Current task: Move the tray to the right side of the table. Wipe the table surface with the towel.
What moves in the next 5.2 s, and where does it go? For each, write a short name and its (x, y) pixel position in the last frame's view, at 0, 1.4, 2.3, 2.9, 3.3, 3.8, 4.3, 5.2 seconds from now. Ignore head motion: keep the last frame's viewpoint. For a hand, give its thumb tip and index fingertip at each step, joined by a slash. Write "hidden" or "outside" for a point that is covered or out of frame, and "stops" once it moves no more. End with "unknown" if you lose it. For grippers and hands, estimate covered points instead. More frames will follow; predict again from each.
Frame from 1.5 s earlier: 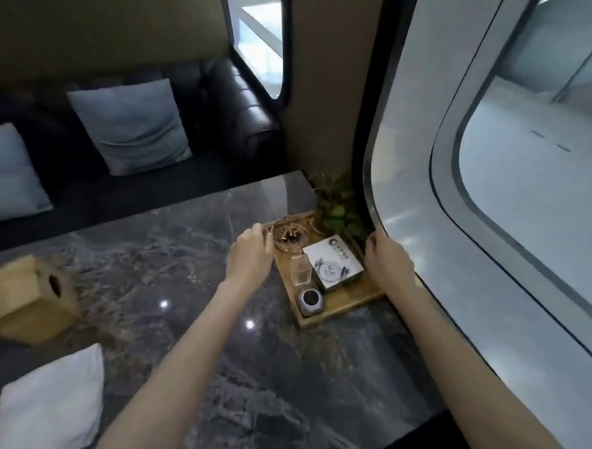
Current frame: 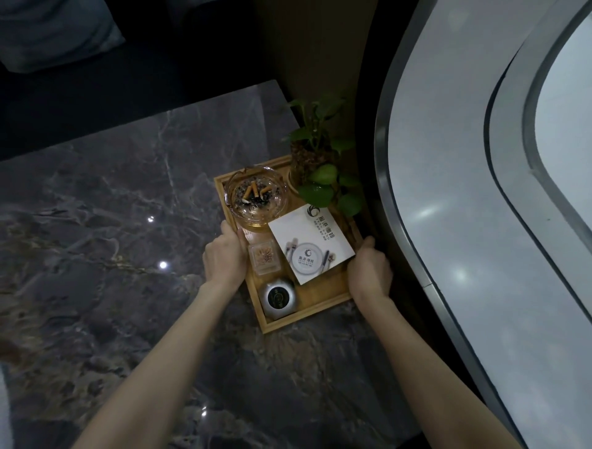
wooden tray with plant, ashtray and small items: (291, 243) (119, 325) (93, 341) (91, 344) (91, 337) stops
folded white towel: (4, 412) (4, 412) (4, 412) (4, 412) (4, 412) outside outside (101, 385)
left hand: (241, 226)/(230, 231) (28, 330)/(32, 337) (14, 334)/(22, 330) (4, 341)/(23, 338) outside outside outside outside/(7, 415)
right hand: (366, 256)/(367, 247) (201, 302)/(212, 310) (166, 338)/(177, 345) (161, 343)/(175, 341) outside outside outside (89, 440)/(47, 393)

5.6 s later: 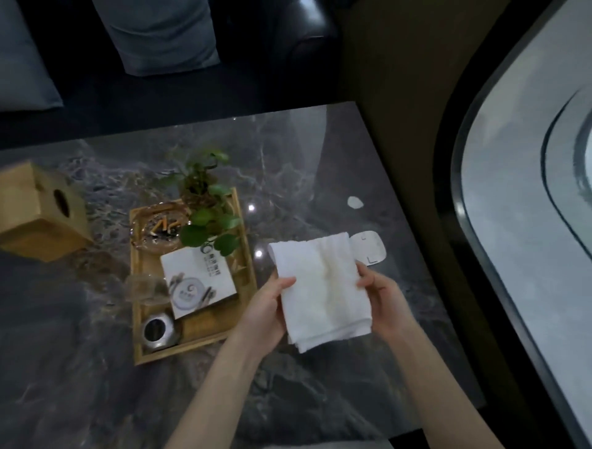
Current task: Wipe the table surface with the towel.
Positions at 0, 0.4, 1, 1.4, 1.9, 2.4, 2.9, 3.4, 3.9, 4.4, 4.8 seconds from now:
folded white towel: (322, 291) (364, 265) (409, 210) (368, 198) (357, 200) (340, 204) (323, 226) (358, 184) (330, 209) (326, 253) (334, 259)
left hand: (299, 273)/(306, 261) (350, 244)/(362, 238) (306, 229)/(305, 219) (280, 252)/(261, 233) (276, 256)/(254, 238) (275, 257)/(255, 237) (275, 257)/(255, 236) (273, 258)/(256, 238) (274, 254)/(256, 236) (270, 249)/(261, 236) (278, 248)/(294, 244)
right hand: (354, 288)/(337, 265) (403, 242)/(367, 240) (415, 196)/(400, 200) (343, 195)/(351, 178) (349, 180)/(352, 175) (304, 204)/(328, 176) (294, 239)/(297, 210) (332, 182)/(339, 161) (303, 219)/(302, 194) (301, 263)/(291, 248) (355, 220)/(328, 232)

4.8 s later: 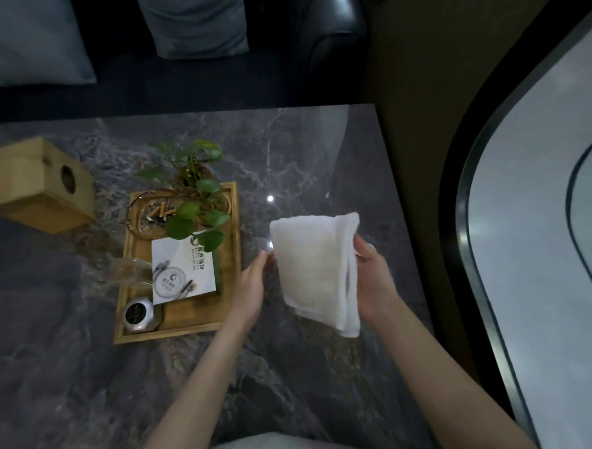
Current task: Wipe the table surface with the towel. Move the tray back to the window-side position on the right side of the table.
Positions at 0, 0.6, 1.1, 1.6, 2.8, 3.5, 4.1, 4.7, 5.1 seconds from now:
wooden tray with plant, ashtray and small items: (179, 261) (179, 261) (179, 261) (179, 261) (179, 261) (180, 264) (179, 264) (248, 253) (324, 251)
folded white towel: (317, 270) (288, 298) (123, 293) (83, 293) stops
left hand: (264, 250)/(283, 248) (223, 278)/(248, 274) (8, 270)/(33, 269) outside/(20, 269) (60, 279)/(82, 267) (130, 262)/(120, 236) (130, 259)/(123, 254) (196, 245)/(188, 241) (275, 238)/(266, 237)
right hand: (345, 233)/(315, 242) (318, 250)/(289, 266) (113, 280)/(94, 261) (54, 271)/(64, 256) (80, 267)/(102, 268) (234, 272)/(246, 265) (237, 273)/(241, 283) (313, 258)/(321, 264) (386, 273)/(393, 276)

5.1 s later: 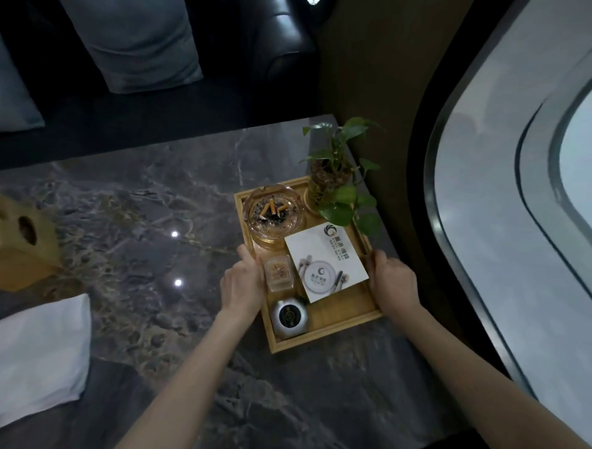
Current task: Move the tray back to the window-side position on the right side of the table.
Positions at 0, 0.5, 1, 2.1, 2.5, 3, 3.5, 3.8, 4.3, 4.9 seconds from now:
wooden tray with plant, ashtray and small items: (310, 260) (329, 257) (325, 255) (327, 256) (332, 254) (345, 248) (346, 248) (348, 247) (348, 245) (349, 241)
left hand: (260, 256)/(250, 256) (282, 251)/(277, 249) (280, 249)/(273, 248) (288, 260)/(269, 232) (291, 257)/(276, 228) (305, 249)/(287, 224) (305, 249)/(285, 225) (308, 249)/(287, 226) (307, 249)/(286, 229) (221, 272)/(224, 275)
right hand: (372, 271)/(380, 272) (382, 266)/(391, 268) (382, 261)/(388, 262) (356, 301)/(349, 325) (361, 303)/(349, 324) (377, 297)/(366, 315) (377, 294)/(366, 315) (381, 291)/(372, 312) (380, 290)/(376, 312) (285, 280)/(293, 290)

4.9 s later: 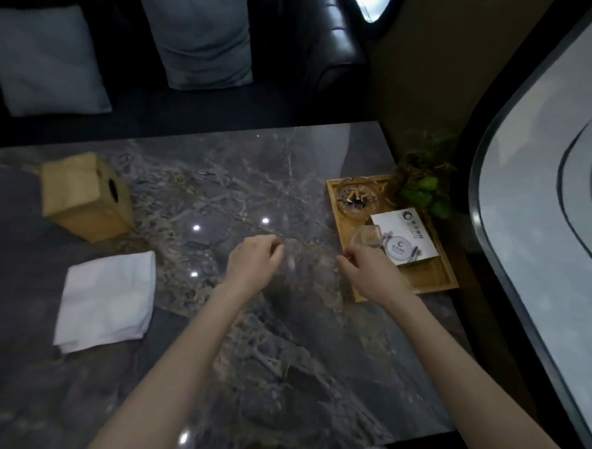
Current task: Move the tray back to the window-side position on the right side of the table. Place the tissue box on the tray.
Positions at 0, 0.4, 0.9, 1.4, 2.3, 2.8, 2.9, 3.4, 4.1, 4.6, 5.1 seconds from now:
wooden tissue box: (87, 197) (87, 197) (110, 198) (120, 197) (277, 287) (367, 330) (383, 336) (401, 337) (405, 326) (425, 318) (428, 316)
left hand: (281, 241)/(281, 245) (134, 222)/(121, 202) (101, 190)/(44, 173) (104, 190)/(52, 168) (196, 280)/(233, 275) (360, 358)/(348, 317) (383, 364)/(365, 321) (407, 357)/(405, 345) (420, 344)/(416, 333) (439, 332)/(426, 321) (444, 332)/(430, 321)
right hand: (337, 255)/(342, 266) (202, 226)/(211, 201) (107, 218)/(125, 185) (107, 222)/(112, 197) (302, 282)/(293, 289) (410, 345)/(402, 332) (426, 347)/(419, 335) (457, 351)/(448, 335) (446, 343)/(452, 314) (459, 346)/(464, 306) (466, 335)/(469, 303)

